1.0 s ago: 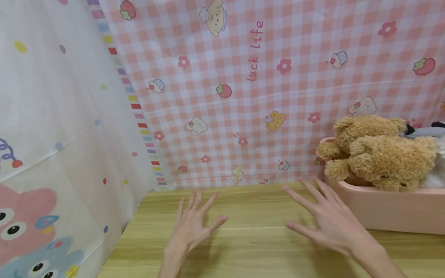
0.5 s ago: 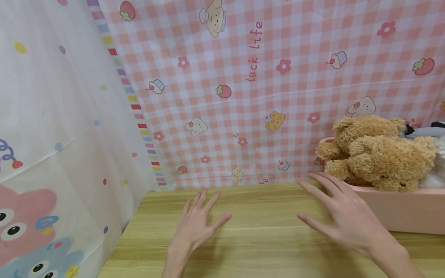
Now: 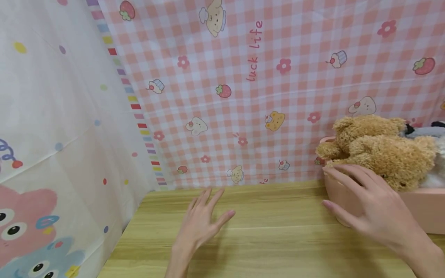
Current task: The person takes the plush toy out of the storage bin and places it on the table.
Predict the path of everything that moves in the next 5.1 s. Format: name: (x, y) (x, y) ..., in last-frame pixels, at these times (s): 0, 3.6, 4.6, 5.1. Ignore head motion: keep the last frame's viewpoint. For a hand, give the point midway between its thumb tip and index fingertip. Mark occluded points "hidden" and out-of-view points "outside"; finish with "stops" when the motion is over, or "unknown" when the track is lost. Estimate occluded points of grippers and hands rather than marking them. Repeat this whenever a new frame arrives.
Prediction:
pink plastic storage bin: (414, 205) (414, 205) (347, 209) (333, 210)
tan teddy bear: (388, 161) (388, 161) (325, 173) (312, 177)
left hand: (227, 197) (307, 183) (307, 173) (302, 175)

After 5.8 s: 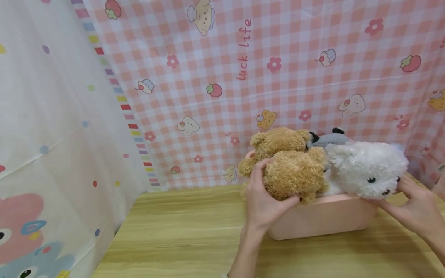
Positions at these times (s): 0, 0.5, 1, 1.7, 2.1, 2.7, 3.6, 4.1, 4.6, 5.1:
tan teddy bear: (292, 176) (286, 172) (282, 170) (266, 164) (256, 163) (224, 161) (197, 165) (205, 172) (211, 181) (216, 183)
left hand: (283, 176) (273, 173) (267, 172) (242, 170) (233, 170) (195, 171) (180, 168) (193, 166) (201, 167) (209, 170)

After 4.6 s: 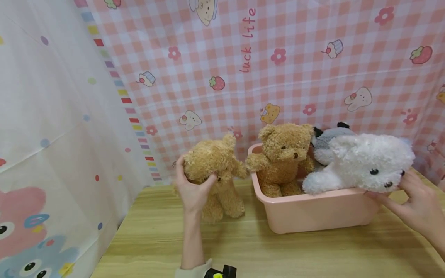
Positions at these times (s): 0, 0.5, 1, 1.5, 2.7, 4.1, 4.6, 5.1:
tan teddy bear: (213, 176) (218, 179) (219, 180) (221, 181) (222, 177) stops
left hand: (203, 162) (212, 165) (211, 171) (211, 170) (217, 171) (237, 163) (250, 161) (252, 161)

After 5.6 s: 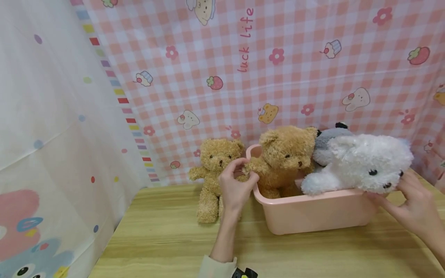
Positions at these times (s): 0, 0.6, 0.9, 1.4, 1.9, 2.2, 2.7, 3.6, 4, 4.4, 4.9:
tan teddy bear: (284, 161) (290, 163) (288, 179) (289, 180) (289, 180) (291, 179) (292, 180) (260, 157) (244, 156) (227, 159) (199, 166)
left hand: (249, 164) (240, 167) (242, 184) (245, 183) (276, 177) (287, 178) (285, 180) (244, 163) (227, 163) (217, 163) (195, 162)

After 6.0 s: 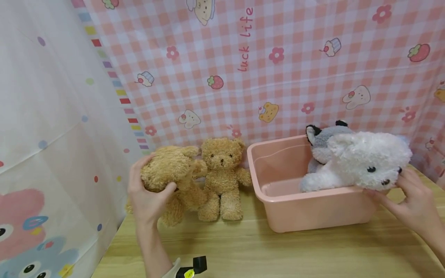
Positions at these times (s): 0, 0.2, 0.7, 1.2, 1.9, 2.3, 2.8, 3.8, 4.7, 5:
tan teddy bear: (172, 181) (169, 183) (162, 202) (160, 201) (166, 198) (166, 196) (168, 188) (172, 185) stops
left hand: (166, 168) (160, 169) (160, 179) (161, 178) (168, 177) (163, 174) (167, 167) (171, 176) (199, 168) (209, 166)

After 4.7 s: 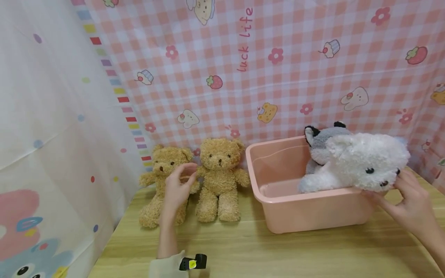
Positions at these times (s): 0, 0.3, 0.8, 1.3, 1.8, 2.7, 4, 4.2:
white fluffy plush toy: (361, 163) (361, 163) (361, 163) (361, 163) (361, 163) (361, 163) (317, 175) (317, 175)
left hand: (197, 168) (208, 166) (237, 170) (265, 178) (285, 182) (312, 176) (271, 183) (272, 184)

